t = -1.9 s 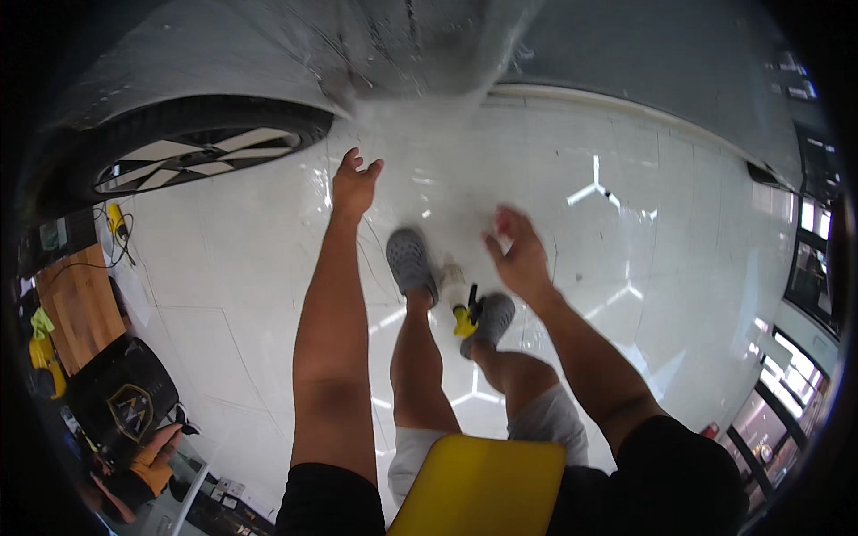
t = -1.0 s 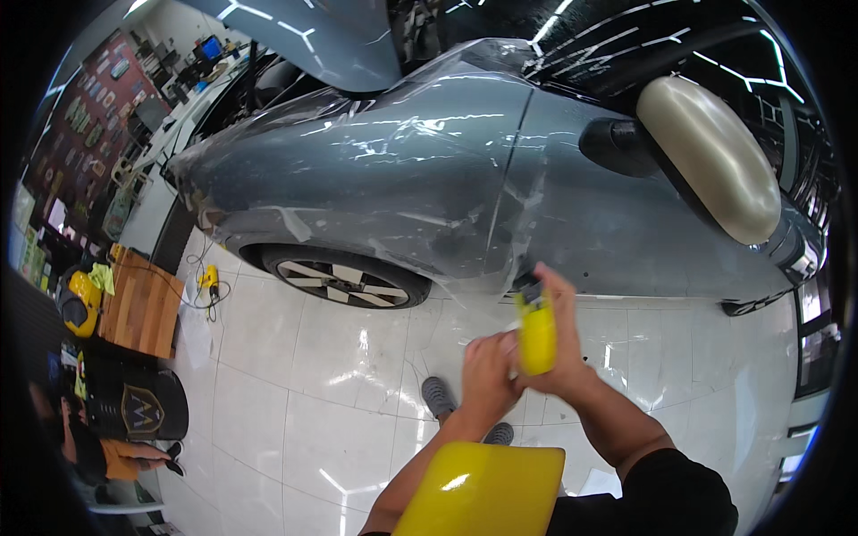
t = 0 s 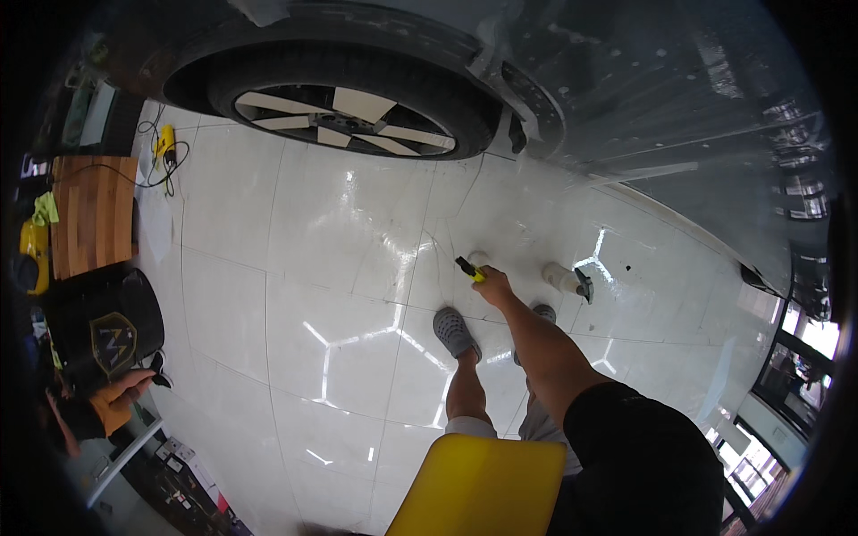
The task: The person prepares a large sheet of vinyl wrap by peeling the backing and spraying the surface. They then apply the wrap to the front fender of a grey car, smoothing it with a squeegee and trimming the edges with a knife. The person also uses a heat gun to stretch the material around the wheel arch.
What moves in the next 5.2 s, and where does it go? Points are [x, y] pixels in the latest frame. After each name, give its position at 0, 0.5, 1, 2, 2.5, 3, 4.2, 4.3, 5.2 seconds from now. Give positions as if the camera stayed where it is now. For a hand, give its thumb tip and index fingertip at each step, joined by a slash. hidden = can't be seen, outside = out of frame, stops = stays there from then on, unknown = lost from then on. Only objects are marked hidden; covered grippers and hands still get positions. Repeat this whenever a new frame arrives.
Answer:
spray bottle with yellow head: [476, 269] [491, 284] stops
clear wrap film sheet: [469, 33] [469, 33] [469, 33] [509, 4] outside outside outside outside outside
left hand: [444, 488]/[443, 491] [477, 481]/[474, 482] [498, 452]/[487, 446] [660, 62]/[580, 60] [704, 110]/[636, 109] unknown
right hand: [477, 288]/[483, 275] [607, 369]/[613, 351] unknown

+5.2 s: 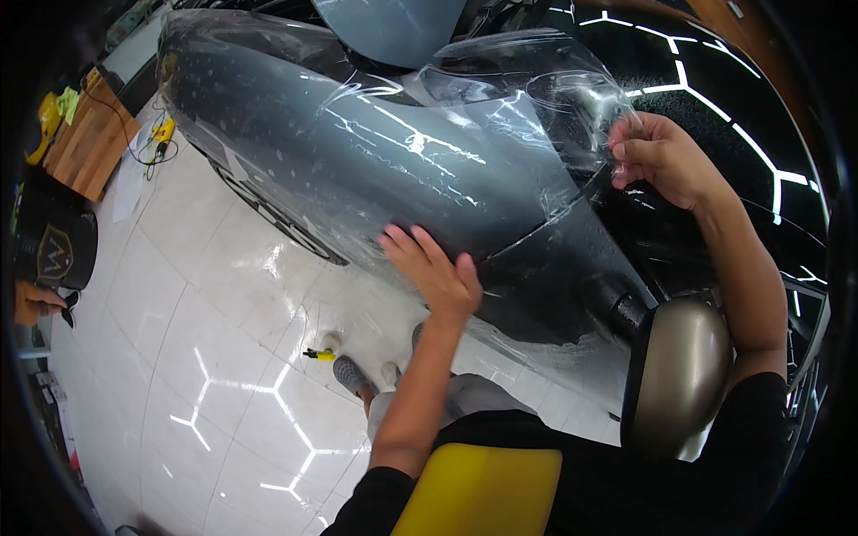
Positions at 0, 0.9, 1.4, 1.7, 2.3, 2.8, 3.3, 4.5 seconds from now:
clear wrap film sheet: [382, 154] [375, 138] [310, 137] [322, 131] [345, 171] [347, 157] [380, 158] [378, 151]
yellow squeegee: [484, 493] [484, 493] [484, 493] [427, 410] [300, 153] [394, 128] [332, 128] [430, 241]
left hand: [464, 250]/[412, 224] [594, 166]/[569, 118] [554, 142]/[522, 100] [589, 156]/[558, 112] [591, 151]/[563, 115] [585, 145]/[558, 110] [613, 160]/[590, 133] [612, 151]/[576, 114]
right hand: [617, 149]/[610, 142] [574, 104]/[583, 108] [525, 281]/[444, 168] [428, 341]/[357, 298] [317, 145]/[285, 149] [401, 116]/[375, 123] [350, 120]/[328, 120] [433, 259]/[420, 246]

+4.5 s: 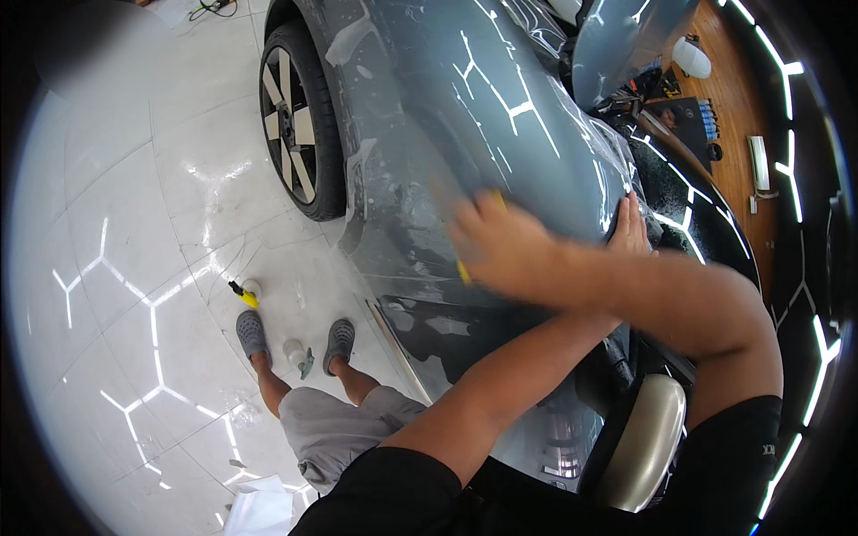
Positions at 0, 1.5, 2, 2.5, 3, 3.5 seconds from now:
clear wrap film sheet: [463, 134] [487, 122] [492, 125] [496, 115] [500, 119] [464, 129]
yellow squeegee: [476, 241] [628, 268] [616, 300] [560, 240] [615, 155] [500, 87]
left hand: [650, 254]/[641, 214] [666, 284]/[657, 260] [672, 325]/[678, 285] [637, 342]/[643, 299] [637, 342]/[645, 297] [639, 350]/[649, 310]
right hand: [489, 258]/[481, 240] [655, 260]/[646, 248] [644, 290]/[633, 280] [612, 263]/[608, 235] [635, 188]/[631, 176] [535, 109]/[511, 88]

